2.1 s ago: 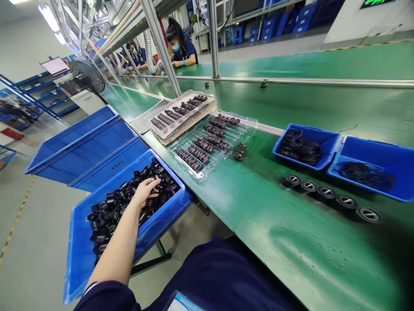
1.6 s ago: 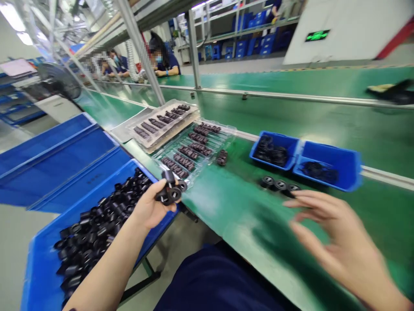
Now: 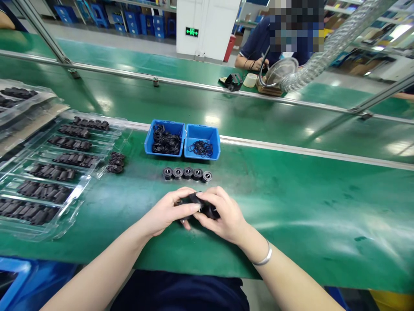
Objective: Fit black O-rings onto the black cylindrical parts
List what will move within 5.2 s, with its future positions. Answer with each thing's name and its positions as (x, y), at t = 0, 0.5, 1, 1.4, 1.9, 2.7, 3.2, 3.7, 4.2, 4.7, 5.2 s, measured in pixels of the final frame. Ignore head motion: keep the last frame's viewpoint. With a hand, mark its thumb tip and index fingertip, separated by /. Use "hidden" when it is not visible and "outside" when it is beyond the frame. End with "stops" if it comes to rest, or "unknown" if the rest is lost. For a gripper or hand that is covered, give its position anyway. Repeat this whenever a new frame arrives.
black cylindrical part: hidden hidden (160, 196) (158, 191) (164, 198) (160, 193) (162, 198) (157, 183) (146, 169) (155, 184) (165, 187)
black cylindrical part: hidden hidden (168, 199) (168, 198) (173, 203) (159, 180) (171, 176) (183, 173) (181, 180) (179, 187) (179, 187)
black cylindrical part: hidden hidden (183, 188) (179, 184) (186, 190) (192, 175) (183, 187) (182, 187) (176, 189) (190, 187) (190, 187)
black cylindrical part: hidden (207, 188) (199, 189) (197, 189) (196, 184) hidden hidden hidden hidden (199, 183) (200, 182)
black cylindrical part: (212, 212) (223, 197) (216, 192) (209, 189) (206, 189) (201, 190) hidden hidden hidden hidden (209, 189)
left hand: (200, 207)/(206, 202) (198, 212)/(204, 203) (169, 178)/(186, 178) (166, 175)/(183, 174) (173, 180)/(189, 181) (155, 167)/(167, 174) (167, 171)/(172, 179) (147, 167)/(161, 165) (134, 162)/(148, 159) (160, 189)/(156, 178) (178, 201)/(175, 163)
right hand: (198, 213)/(198, 195) (208, 194)/(207, 184) (202, 194)/(207, 179) (204, 195)/(207, 177) (198, 198)/(197, 179) (197, 174)/(197, 168) (185, 190)/(183, 175) (180, 176)/(181, 165) (176, 194)/(175, 184) (202, 187)/(202, 172) (196, 204)/(196, 166)

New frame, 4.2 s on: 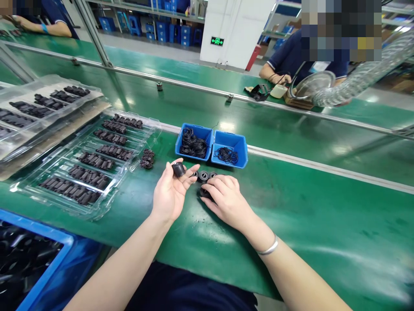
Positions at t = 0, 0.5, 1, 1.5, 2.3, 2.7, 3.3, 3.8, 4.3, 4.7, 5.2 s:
black cylindrical part: (204, 177) (204, 177) (204, 177) (215, 184) (208, 187) (202, 186) (193, 185) stops
black cylindrical part: (195, 175) (195, 175) (195, 175) (210, 186) (211, 190) (213, 191) (205, 186) stops
black cylindrical part: (204, 177) (204, 177) (204, 177) (218, 190) (219, 194) (221, 196) (213, 191) stops
black cylindrical part: hidden (234, 184) hidden hidden hidden hidden (235, 197) stops
black cylindrical part: (179, 169) (182, 185) (191, 189) (201, 194) (195, 197) stops
black cylindrical part: (210, 185) (206, 191) (206, 191) (214, 195) (206, 198) (208, 197) (204, 195) stops
black cylindrical part: (203, 193) (216, 193) (216, 193) (224, 196) (214, 202) stops
black cylindrical part: hidden (227, 190) (227, 190) (226, 195) (224, 204) stops
black cylindrical part: hidden hidden (236, 198) (233, 201) (234, 209) stops
bunch of black O-rings: hidden hidden hidden hidden hidden hidden (227, 156) (225, 155) (228, 151) (217, 160) (198, 174)
left hand: (170, 162)/(183, 160) (188, 191)/(184, 179) (203, 205)/(204, 167) (210, 204)/(218, 175) (208, 209)/(215, 176) (210, 211)/(220, 183) (200, 182)/(203, 166) (199, 182)/(204, 169) (199, 181)/(203, 170) (204, 181)/(202, 154) (195, 174)/(201, 167)
right hand: (204, 197)/(203, 188) (230, 195)/(232, 179) (222, 211)/(226, 173) (218, 212)/(219, 181) (222, 219)/(221, 185) (224, 219)/(224, 185) (232, 158)/(228, 153) (229, 157)/(229, 157) (233, 147)/(234, 146) (220, 160)/(223, 160) (201, 176)/(201, 176)

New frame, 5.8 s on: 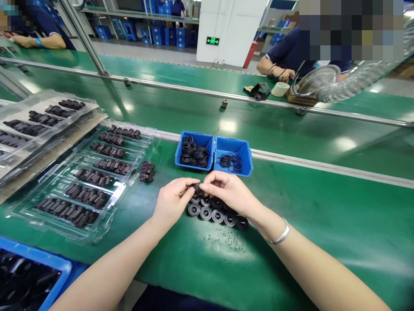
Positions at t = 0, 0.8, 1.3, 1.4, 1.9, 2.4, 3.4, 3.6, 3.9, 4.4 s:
bunch of black O-rings: (197, 188) (175, 186) (181, 208) (187, 216) (191, 219) hidden hidden hidden hidden hidden
left hand: (192, 187)/(198, 183) (177, 184)/(178, 183) (177, 207)/(188, 203) (181, 214)/(193, 210) (186, 214)/(195, 211) (189, 213)/(195, 210) (191, 218)/(197, 213) stops
right hand: (201, 186)/(205, 189) (201, 190)/(206, 194) (197, 191)/(200, 195) (196, 192)/(200, 195) (195, 188)/(194, 190) (190, 185)/(188, 190) (196, 186)/(189, 189) (197, 190)/(191, 190) (198, 187)/(191, 191) (195, 188)/(192, 192)

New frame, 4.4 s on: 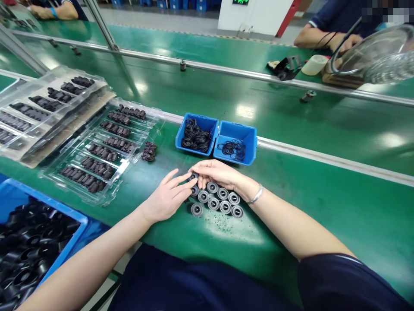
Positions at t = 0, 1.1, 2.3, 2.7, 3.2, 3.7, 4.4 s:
black cylindrical part: (212, 187) (212, 187) (205, 179) stops
bunch of black O-rings: hidden hidden (171, 174) (191, 178) (182, 180) (199, 201) hidden
left hand: (185, 195)/(193, 194) (178, 195)/(192, 191) (171, 174)/(179, 171) (191, 176)/(197, 172) (180, 178)/(190, 175) (195, 196)/(206, 194) (197, 197)/(206, 194)
right hand: (191, 170)/(190, 175) (193, 177)/(188, 173) (204, 178)/(201, 171) (200, 171)/(202, 174) (209, 173)/(213, 177) (208, 173)/(211, 176) (201, 173)/(203, 176)

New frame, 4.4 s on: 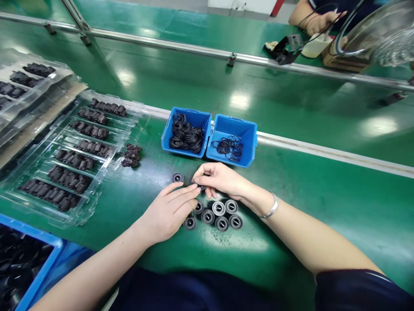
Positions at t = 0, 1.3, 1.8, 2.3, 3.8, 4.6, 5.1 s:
black cylindrical part: (199, 187) (198, 186) (198, 185) (199, 185) (197, 187) (187, 182) (184, 181)
left hand: (188, 208)/(198, 204) (191, 211)/(199, 208) (186, 209)/(195, 208) (189, 209)/(197, 208) (180, 214)/(192, 212) (174, 208)/(185, 204) (164, 205)/(177, 201)
right hand: (192, 180)/(195, 182) (195, 180)/(189, 183) (203, 184)/(189, 178) (195, 176)/(189, 178) (196, 177)/(193, 175) (190, 180)/(187, 176) (189, 186)/(186, 176)

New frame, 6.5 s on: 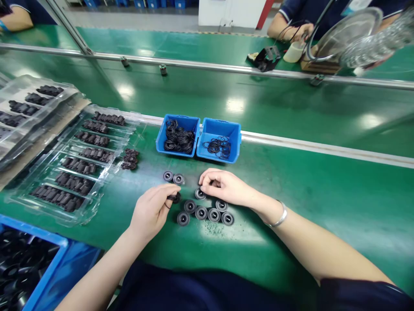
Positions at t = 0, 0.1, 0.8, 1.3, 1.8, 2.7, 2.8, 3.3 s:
black cylindrical part: (201, 193) (201, 193) (199, 187) (197, 183) stops
left hand: (170, 196)/(180, 190) (173, 200)/(183, 194) (190, 212)/(197, 205) (187, 209)/(196, 205) (189, 210)/(197, 205) (184, 212)/(196, 208) (184, 210)/(195, 207) (187, 209)/(197, 207)
right hand: (201, 188)/(207, 193) (202, 189)/(207, 193) (193, 182)/(194, 182) (198, 182)/(190, 179) (196, 180)/(189, 181) (194, 178)/(192, 175) stops

